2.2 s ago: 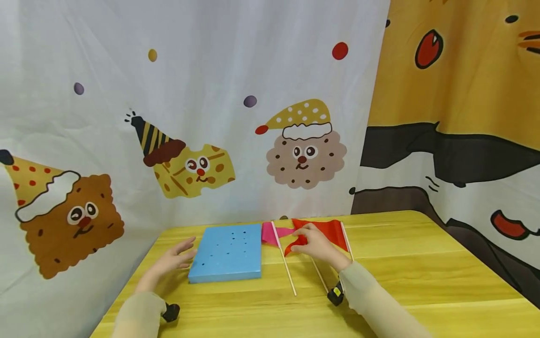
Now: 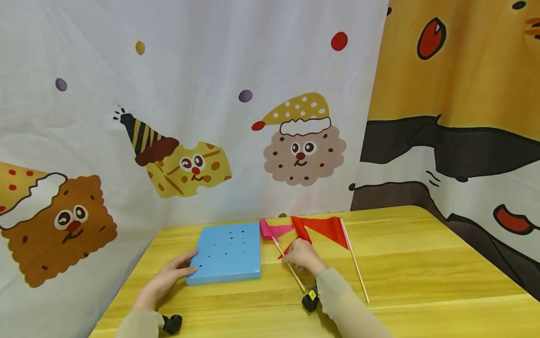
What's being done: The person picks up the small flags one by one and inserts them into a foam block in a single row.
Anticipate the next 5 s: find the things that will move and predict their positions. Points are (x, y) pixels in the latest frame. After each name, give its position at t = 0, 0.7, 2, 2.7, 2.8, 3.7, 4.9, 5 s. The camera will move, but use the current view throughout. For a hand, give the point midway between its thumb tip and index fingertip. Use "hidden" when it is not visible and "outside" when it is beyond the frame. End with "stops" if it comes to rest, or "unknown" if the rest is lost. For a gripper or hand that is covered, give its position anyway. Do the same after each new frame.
pink flag on wooden stick: (277, 243) (282, 231) (273, 184) (248, 184) (246, 184) (224, 190) (209, 203) (208, 203)
right hand: (290, 263) (290, 246) (275, 211) (243, 203) (240, 204) (219, 212) (211, 222) (210, 223)

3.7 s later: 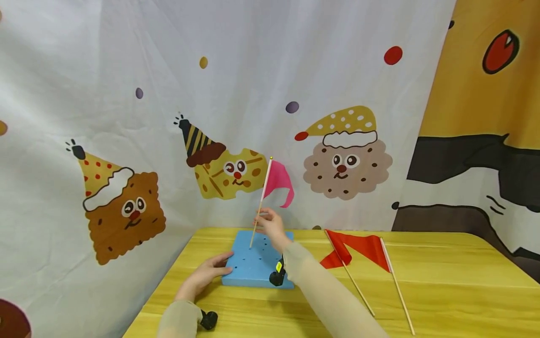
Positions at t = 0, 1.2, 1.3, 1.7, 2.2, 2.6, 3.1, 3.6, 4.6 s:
pink flag on wooden stick: (263, 195) (248, 207) stops
right hand: (257, 216) (248, 225) (248, 226) (249, 226) (270, 222) (314, 229) (349, 253) (352, 269) (352, 277)

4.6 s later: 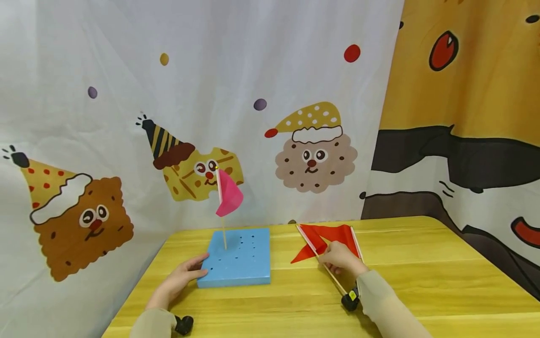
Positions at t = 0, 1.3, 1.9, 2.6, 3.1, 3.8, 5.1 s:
red flag on wooden stick: (314, 250) (314, 222) (314, 206) (284, 194) (269, 191) (250, 191) (242, 198)
right hand: (325, 267) (320, 235) (317, 221) (280, 217) (264, 211) (246, 210) (239, 218)

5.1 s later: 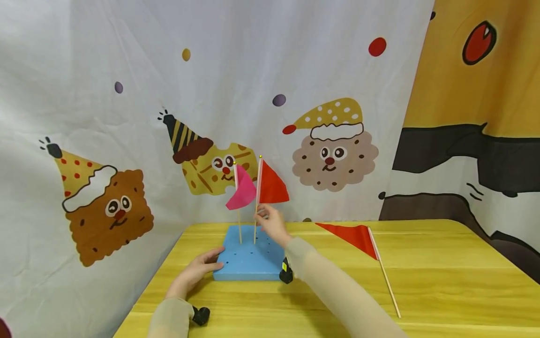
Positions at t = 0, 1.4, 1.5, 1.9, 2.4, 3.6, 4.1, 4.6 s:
red flag on wooden stick: (375, 253) (375, 253) (375, 253) (375, 253) (375, 253) (379, 249) (380, 244) (376, 231)
right hand: (255, 214) (302, 216) (316, 215) (359, 223) (381, 242) (387, 266) (381, 256) (377, 242)

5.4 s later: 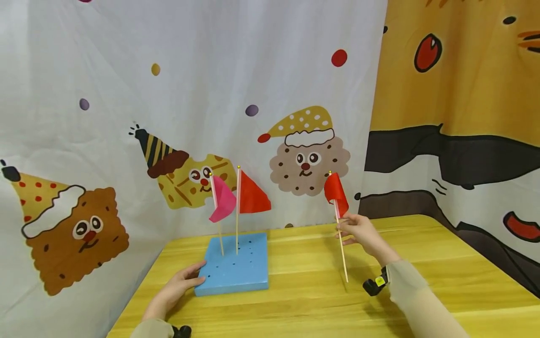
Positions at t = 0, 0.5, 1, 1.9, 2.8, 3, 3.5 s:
red flag on wooden stick: (337, 213) (305, 201) (279, 199) (258, 200) (252, 204) stops
right hand: (338, 223) (304, 212) (277, 207) (258, 210) (253, 218) stops

